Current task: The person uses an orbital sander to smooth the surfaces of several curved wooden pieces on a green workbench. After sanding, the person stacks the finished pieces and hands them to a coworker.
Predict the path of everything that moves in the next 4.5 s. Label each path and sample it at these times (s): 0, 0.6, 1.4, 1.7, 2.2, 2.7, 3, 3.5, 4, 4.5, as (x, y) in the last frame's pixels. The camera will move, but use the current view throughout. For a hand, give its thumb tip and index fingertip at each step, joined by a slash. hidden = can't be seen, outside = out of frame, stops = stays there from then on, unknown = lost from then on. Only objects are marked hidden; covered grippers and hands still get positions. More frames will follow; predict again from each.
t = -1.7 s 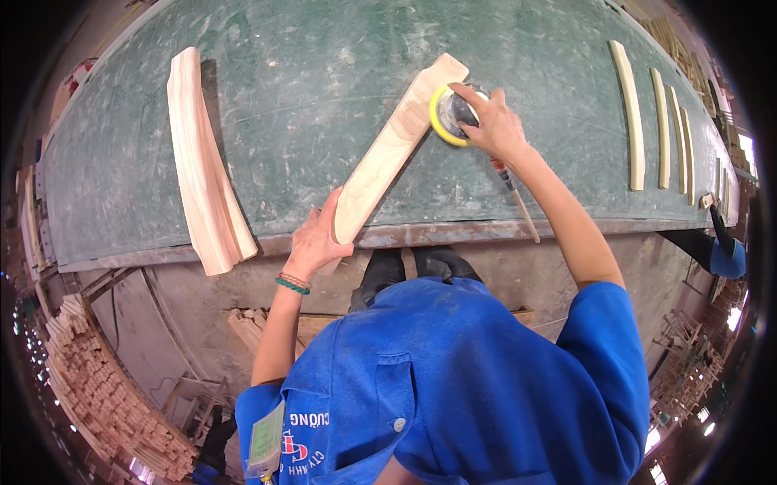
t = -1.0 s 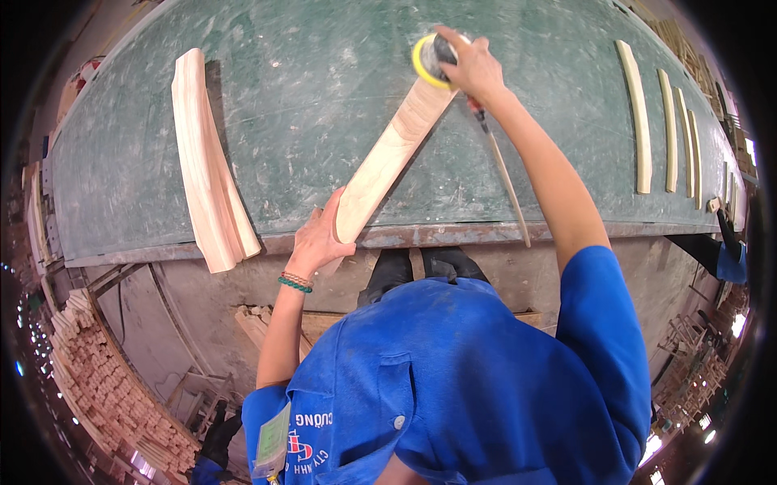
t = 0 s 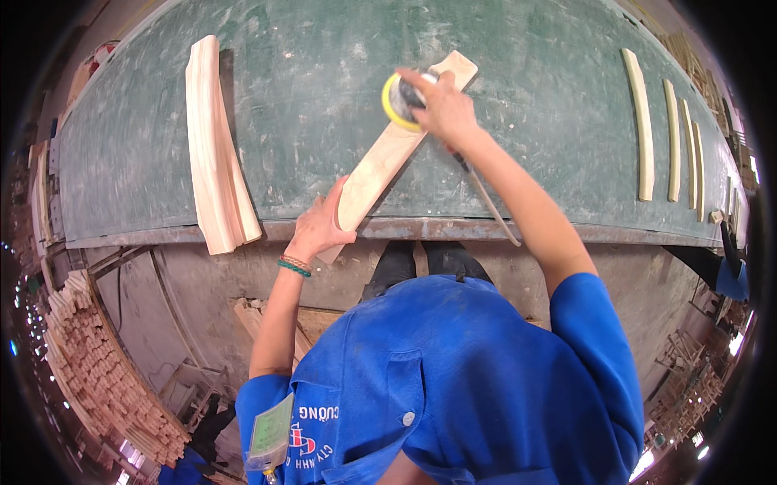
orbital sander with yellow pad: (408, 99) (413, 76) (451, 109) (444, 114) (443, 105) (407, 200) (480, 89) (422, 215) (424, 146) (424, 94)
curved wooden piece with darker grain: (386, 155) (386, 156) (392, 154) (393, 155) (392, 153) (410, 152) (407, 176) (408, 172) (398, 187) (389, 185)
left hand: (352, 235)/(345, 175) (352, 234)/(344, 174) (357, 230)/(348, 180) (359, 231)/(348, 179) (358, 231)/(346, 179) (374, 259)/(356, 207) (381, 271)/(362, 220) (393, 276)/(378, 230) (388, 275)/(402, 242) (358, 253)/(406, 238)
right hand: (420, 107)/(403, 67) (420, 79)/(408, 41) (460, 122)/(440, 79) (454, 129)/(431, 88) (455, 118)/(438, 79) (425, 217)/(388, 188) (478, 94)/(467, 55) (444, 235)/(409, 216) (437, 170)/(428, 126) (434, 104)/(424, 59)

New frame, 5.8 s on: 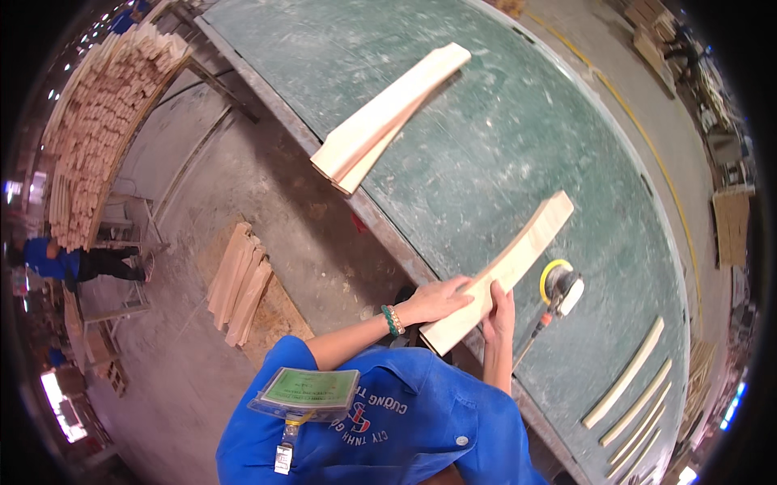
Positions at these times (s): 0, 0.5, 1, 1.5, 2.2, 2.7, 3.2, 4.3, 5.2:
curved wooden piece with darker grain: (505, 273) (507, 268) (507, 267) (508, 271) (512, 266) (528, 269) (521, 267) stops
small stack of curved wooden pieces: (384, 115) (388, 106) (382, 110) (457, 162) (450, 158) (459, 168) (462, 179) (472, 264) (286, 315)
left hand: (468, 298)/(465, 282) (377, 154)/(361, 121) (379, 139)/(350, 112) (444, 195)/(415, 166) (421, 180)/(392, 163) (433, 195)/(408, 167) (444, 208)/(432, 186) (465, 293)/(467, 271) (357, 372)/(313, 356)
right hand: (494, 282)/(496, 271) (497, 283)/(495, 277) (496, 284)/(495, 277) (497, 287)/(496, 280) (494, 285)/(494, 281) (511, 284)/(525, 280) (441, 221)/(453, 213) (475, 287)/(458, 281) (330, 338)/(328, 328)

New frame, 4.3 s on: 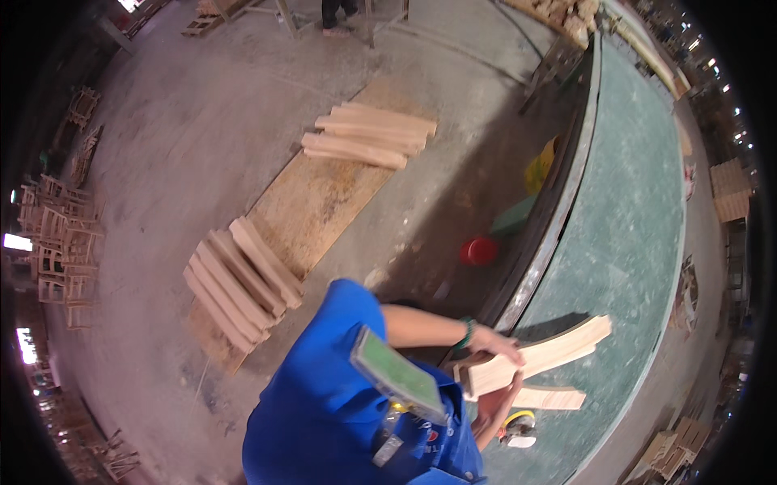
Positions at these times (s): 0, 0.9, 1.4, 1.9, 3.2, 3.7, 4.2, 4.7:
small stack of curved wooden pieces: (537, 358) (458, 219) (329, 187) (307, 197) stops
pile of curved wooden pieces: (368, 135) (368, 135) (368, 135) (368, 135) (376, 122) (392, 106) (361, 119) (361, 119)
left hand: (522, 364)/(518, 355) (431, 309)/(415, 255) (335, 188)/(339, 192) (311, 200)/(314, 204) (375, 124)/(346, 129) (362, 183)/(360, 186) (292, 314)/(297, 311) (314, 302)/(319, 295)
right hand: (522, 369)/(507, 352) (455, 271)/(443, 260) (335, 208)/(349, 206) (317, 202)/(327, 199) (416, 108)/(419, 110) (421, 98)/(425, 95) (290, 241)/(295, 242) (266, 257)/(275, 245)

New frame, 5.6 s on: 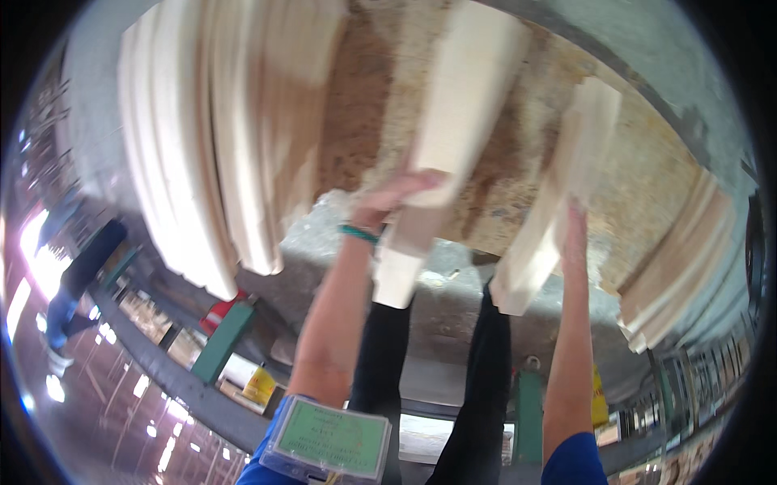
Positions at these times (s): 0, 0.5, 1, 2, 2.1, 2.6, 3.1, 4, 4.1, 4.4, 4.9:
bundle of curved wooden pieces: (443, 152) (546, 197) (547, 208) (547, 208) (547, 208) (547, 208) (547, 208) hidden hidden hidden hidden
pale curved wooden piece: hidden (251, 146) (251, 146) (287, 159) (295, 153) (306, 177) (595, 271) (587, 230) (585, 229) (579, 235) (579, 235)
pale curved wooden piece: (182, 152) (182, 152) (182, 152) (182, 152) (182, 152) (198, 133) (220, 171) (494, 189) (490, 192) (469, 190) (469, 190)
left hand: (429, 179)/(427, 159) (559, 234)/(522, 165) (297, 264)/(304, 257) (242, 209)/(268, 179) (253, 207)/(262, 165) (229, 189)/(188, 168) (241, 218)/(216, 203) (472, 211)/(457, 186) (470, 214)/(457, 190) (269, 253)/(276, 250) (155, 209)/(164, 200)
right hand: (568, 193)/(568, 188) (599, 204)/(582, 191) (505, 221)/(520, 196) (281, 192)/(332, 141) (289, 191)/(343, 141) (302, 225)/(343, 175) (560, 340)/(582, 291) (553, 274)/(565, 253) (555, 275)/(570, 253) (558, 274)/(579, 250) (222, 257)/(241, 212)

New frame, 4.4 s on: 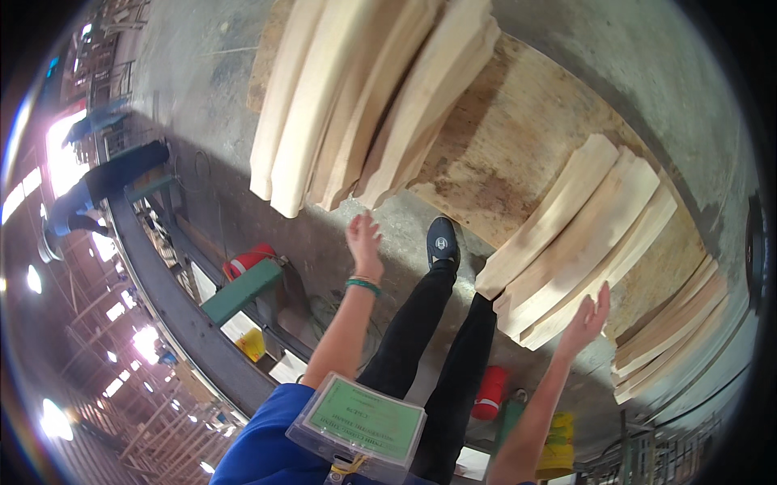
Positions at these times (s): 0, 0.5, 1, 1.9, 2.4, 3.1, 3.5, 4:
pale curved wooden piece: (279, 97) (279, 97) (288, 74) (482, 176) (558, 216) hidden hidden hidden
bundle of curved wooden pieces: (310, 103) (310, 103) (322, 81) (557, 228) (604, 286) (559, 219) (587, 261) (578, 245)
left hand: (363, 211)/(365, 212) (271, 128)/(273, 127) (287, 104)/(297, 108) (458, 236)/(446, 213) (539, 256)/(530, 218) (542, 258)/(533, 222) (559, 266)/(545, 223) (451, 233)/(433, 210)
right hand: (590, 297)/(608, 284) (349, 193)/(371, 164) (289, 137)/(327, 124) (488, 332)/(521, 296) (535, 364)/(547, 333) (522, 269)/(557, 268) (536, 306)/(578, 305) (558, 312)/(585, 292)

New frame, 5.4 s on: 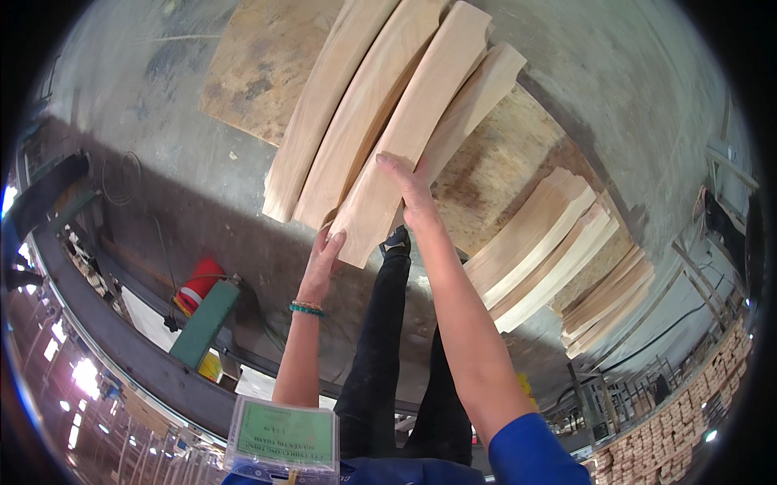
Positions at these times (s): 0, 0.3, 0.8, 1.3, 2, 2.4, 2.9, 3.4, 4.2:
bundle of three curved wooden pieces: (407, 133) (448, 197) (490, 305) (557, 308) (552, 270) (549, 260) stops
stack of several curved wooden pieces: (461, 121) (461, 121) (461, 121) (461, 121) (461, 121) (461, 121) (457, 131) (460, 147) (466, 150)
left hand: (340, 232)/(338, 224) (400, 272)/(402, 245) (490, 335)/(485, 319) (530, 269)/(522, 245) (534, 248)/(525, 225) (512, 237)/(503, 216) (437, 191)/(401, 151) (455, 199)/(422, 157) (463, 188)/(433, 153)
right hand: (380, 154)/(405, 139) (453, 243)/(449, 221) (486, 369)/(485, 339) (533, 340)/(548, 326) (545, 296)/(567, 296) (543, 298)/(568, 293) (466, 218)/(470, 202) (456, 162)/(444, 157) (473, 176)/(464, 173)

